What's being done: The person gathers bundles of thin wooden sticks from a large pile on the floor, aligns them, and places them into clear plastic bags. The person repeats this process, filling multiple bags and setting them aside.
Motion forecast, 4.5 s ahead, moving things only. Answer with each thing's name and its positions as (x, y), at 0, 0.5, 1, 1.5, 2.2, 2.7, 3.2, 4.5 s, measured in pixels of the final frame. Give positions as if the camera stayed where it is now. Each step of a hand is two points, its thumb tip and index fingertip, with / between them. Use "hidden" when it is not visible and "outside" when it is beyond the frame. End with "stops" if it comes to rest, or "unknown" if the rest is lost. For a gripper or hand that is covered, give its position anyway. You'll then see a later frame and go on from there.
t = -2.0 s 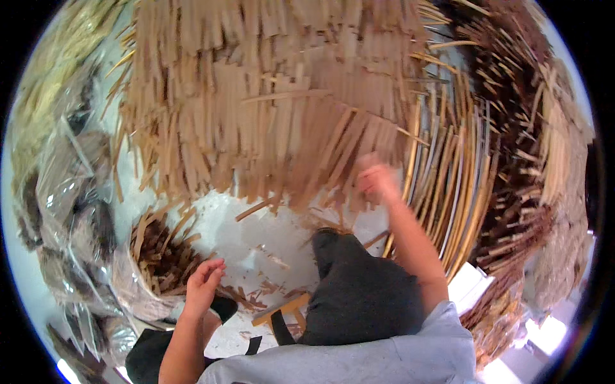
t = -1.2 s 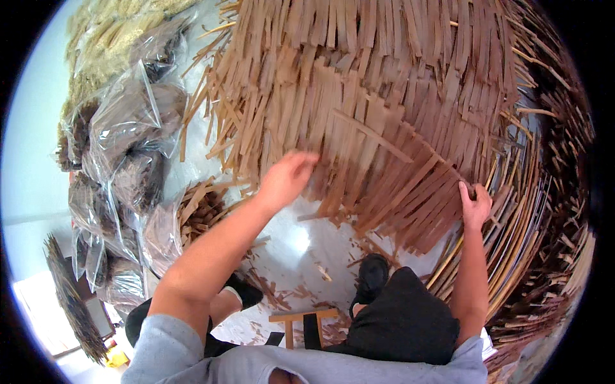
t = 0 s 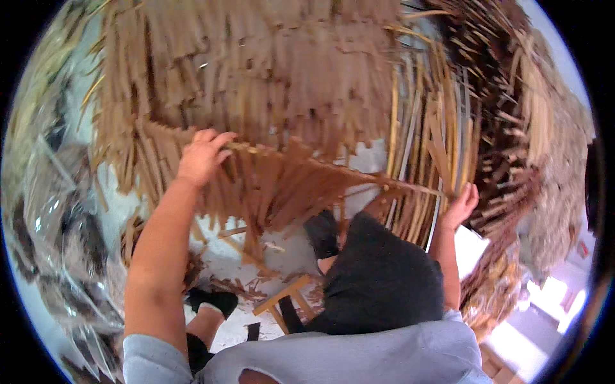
long thin bamboo rod: (288, 156) (252, 154) (205, 201) (234, 194) (257, 195) (262, 187) (250, 176) (266, 164)
bunch of flat brown strips: (279, 187) (251, 189) (216, 219) (236, 214) (259, 176) (262, 177) (248, 180) (256, 173)
left hand: (227, 155)/(232, 138) (228, 162)/(234, 145) (193, 219)/(188, 204) (76, 213)/(84, 201) (100, 226)/(110, 218) (86, 227)/(94, 224) (101, 205)/(116, 192) (156, 192)/(175, 181)
right hand: (467, 186)/(469, 185) (431, 173)/(424, 170) (421, 145)/(408, 142) (430, 133)/(415, 128) (433, 131)/(426, 128) (442, 121)/(425, 119) (416, 126)/(398, 120) (348, 137)/(335, 136)

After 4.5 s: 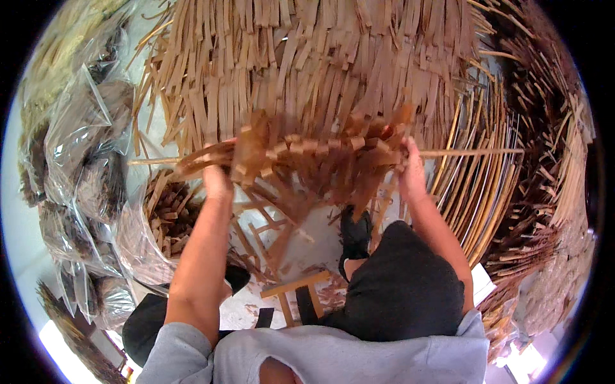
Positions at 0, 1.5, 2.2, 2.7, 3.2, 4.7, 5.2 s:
long thin bamboo rod: (322, 152) (348, 191) (447, 207) (492, 254) (543, 218) hidden hidden
bunch of flat brown strips: (312, 158) (278, 182) (290, 194) (289, 200) (280, 216) (282, 192) (295, 190)
left hand: (203, 150)/(225, 144) (350, 200)/(352, 190) (331, 200)/(330, 192) (316, 204)/(317, 195) (295, 200)/(298, 190) (271, 200)/(257, 194) (259, 196)/(254, 193)
right hand: (410, 148)/(396, 144) (376, 204)/(384, 199) (531, 251)/(537, 250) (510, 269)/(518, 265) (567, 283)/(572, 282) (255, 199)/(284, 170) (336, 198)/(340, 198)

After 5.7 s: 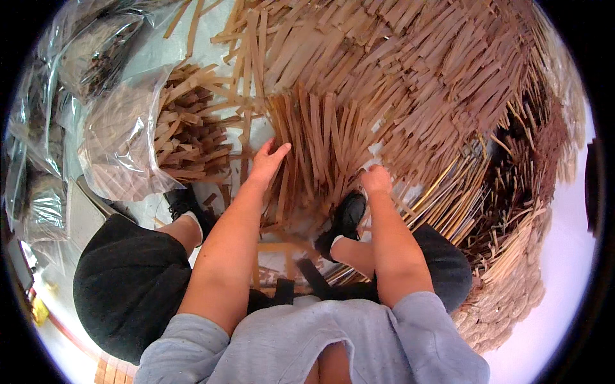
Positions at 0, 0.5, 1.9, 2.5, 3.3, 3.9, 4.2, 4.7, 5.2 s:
bunch of flat brown strips: (315, 152) (314, 162) (358, 251) (336, 229) (306, 223) (325, 191) (266, 151) (169, 129) (180, 121)
clear plastic bag of brown strips: (136, 132) (136, 132) (136, 132) (136, 132) (136, 132) (136, 132) (136, 132) (116, 134) (99, 144)
left hand: (291, 146)/(274, 140) (319, 167)/(304, 149) (357, 146)/(355, 129) (366, 208)/(302, 106) (349, 269)/(258, 130) (246, 230)/(204, 100) (155, 120)/(149, 126) (120, 131)/(122, 123) (126, 138)/(128, 121)
right hand: (363, 174)/(367, 170) (302, 152)/(320, 139) (396, 216)/(388, 166) (307, 212)/(349, 126) (276, 211)/(320, 131) (299, 179)/(341, 109) (253, 149)/(287, 83) (198, 148)/(178, 99) (203, 123)/(167, 98)

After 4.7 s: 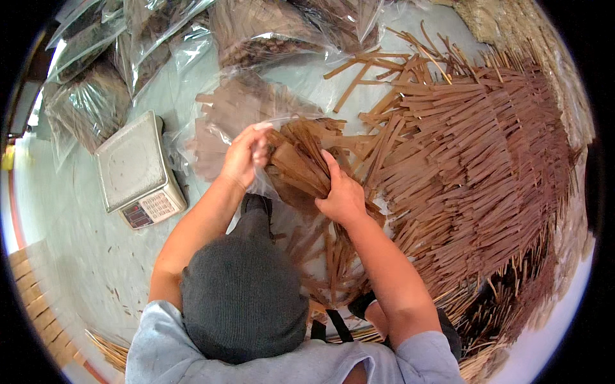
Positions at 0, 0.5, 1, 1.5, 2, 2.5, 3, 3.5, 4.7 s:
bunch of flat brown strips: (317, 173) (331, 174) (323, 170) (304, 163) (290, 160) (290, 160) (284, 160) (285, 151) (285, 151)
clear plastic bag of brown strips: (245, 125) (247, 128) (246, 139) (246, 140) (263, 151) (263, 151) (260, 147) (260, 145) (266, 140)
left hand: (264, 132)/(271, 127) (300, 158)/(308, 145) (319, 176)/(327, 161) (276, 159)/(281, 154) (218, 117)/(220, 107) (175, 130)/(182, 125) (178, 137)/(189, 140) (200, 136)/(187, 117) (238, 152)/(234, 126)
right hand: (322, 200)/(332, 152) (335, 183)/(324, 144) (307, 163)/(291, 134) (324, 203)/(324, 152) (372, 146)/(370, 143) (374, 156)/(368, 153) (351, 172)/(347, 169) (368, 149)/(391, 151) (374, 196)/(393, 178)

